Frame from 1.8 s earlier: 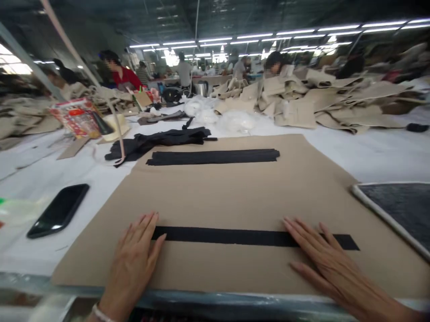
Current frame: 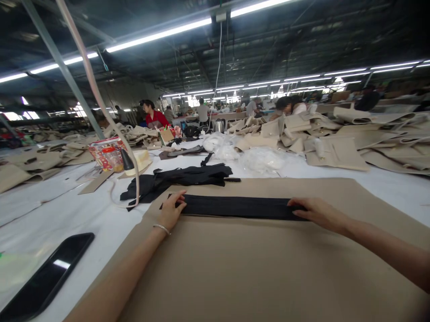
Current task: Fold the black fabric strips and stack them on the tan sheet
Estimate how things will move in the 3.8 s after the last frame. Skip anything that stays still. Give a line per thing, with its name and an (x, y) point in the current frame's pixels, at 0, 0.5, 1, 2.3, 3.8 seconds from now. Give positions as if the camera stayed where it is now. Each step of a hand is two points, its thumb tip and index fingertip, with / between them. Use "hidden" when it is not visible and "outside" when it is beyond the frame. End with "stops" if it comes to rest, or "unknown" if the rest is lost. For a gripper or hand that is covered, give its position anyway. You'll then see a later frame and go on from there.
right hand: (294, 211)/(288, 209) (309, 230)/(300, 222) unknown

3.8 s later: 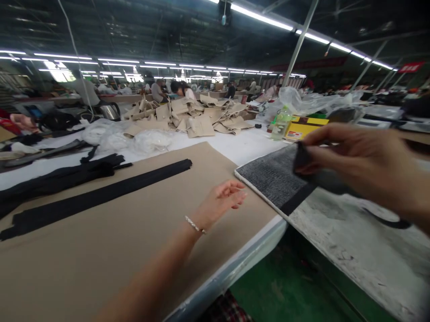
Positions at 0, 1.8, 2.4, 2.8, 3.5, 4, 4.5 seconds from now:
black fabric strip: (329, 181) (160, 270) (150, 264) (150, 259) (148, 260) (143, 262) (143, 263)
right hand: (282, 161)/(282, 158) (220, 235)/(218, 229) (126, 244)/(122, 237) outside outside outside outside

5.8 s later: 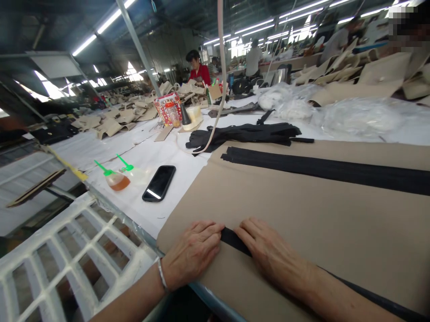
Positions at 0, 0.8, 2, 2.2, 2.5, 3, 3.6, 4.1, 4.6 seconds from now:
black fabric strip: (326, 273) (382, 300) outside outside outside outside outside outside outside
left hand: (216, 245)/(225, 239) (223, 243)/(242, 235) (279, 276)/(301, 265) (277, 276)/(304, 267) (276, 274)/(313, 270) (316, 287)/(348, 285) outside outside outside
right hand: (248, 241)/(236, 241) (268, 254)/(255, 252) (322, 283)/(311, 281) (354, 297)/(340, 297) outside outside outside unknown

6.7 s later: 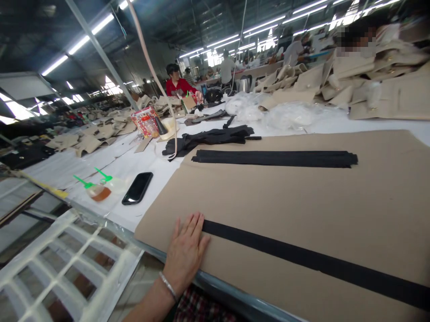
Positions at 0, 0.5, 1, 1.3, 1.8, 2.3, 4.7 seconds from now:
black fabric strip: (302, 257) (311, 258) (264, 153) (264, 157) (256, 157) stops
left hand: (207, 234)/(207, 217) (207, 224)/(205, 225) (208, 154)/(205, 152) (206, 156)/(206, 152) unknown

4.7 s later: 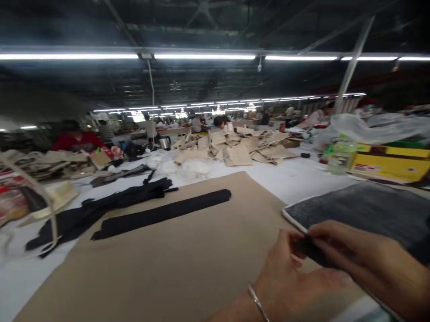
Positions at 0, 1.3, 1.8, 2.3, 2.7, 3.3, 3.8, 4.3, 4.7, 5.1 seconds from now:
black fabric strip: (316, 253) (232, 298) (172, 320) outside (154, 314) (155, 312) (153, 317) (151, 317) (148, 314) (157, 310)
left hand: (350, 282)/(310, 243) (98, 316)/(103, 304) outside outside outside outside outside outside outside outside
right hand: (318, 248)/(312, 239) outside/(127, 311) (227, 313)/(224, 300) (126, 303)/(126, 291) outside outside outside outside outside outside

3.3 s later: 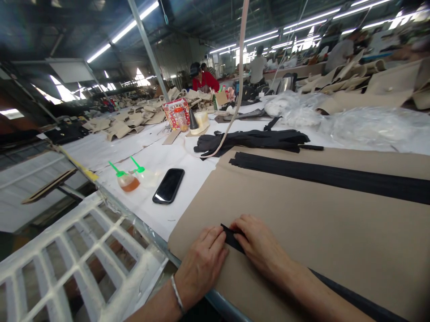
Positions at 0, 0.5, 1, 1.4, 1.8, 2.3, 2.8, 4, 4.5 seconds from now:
black fabric strip: (329, 284) (326, 284) (321, 281) (318, 276) (332, 283) (361, 297) (385, 310) outside outside
left hand: (223, 248)/(230, 235) (222, 248)/(228, 234) (219, 247)/(226, 233) (217, 246)/(225, 233) (217, 244)/(225, 237) (221, 243)/(233, 231) (230, 249)/(242, 236) (294, 278)/(309, 272) (287, 282)/(320, 275)
right hand: (239, 233)/(231, 233) (241, 240)/(229, 239) (239, 243)/(228, 236) (240, 241)/(223, 231) (246, 238)/(233, 234) (251, 248)/(248, 249) (269, 257)/(261, 258) (324, 289)/(310, 282) outside

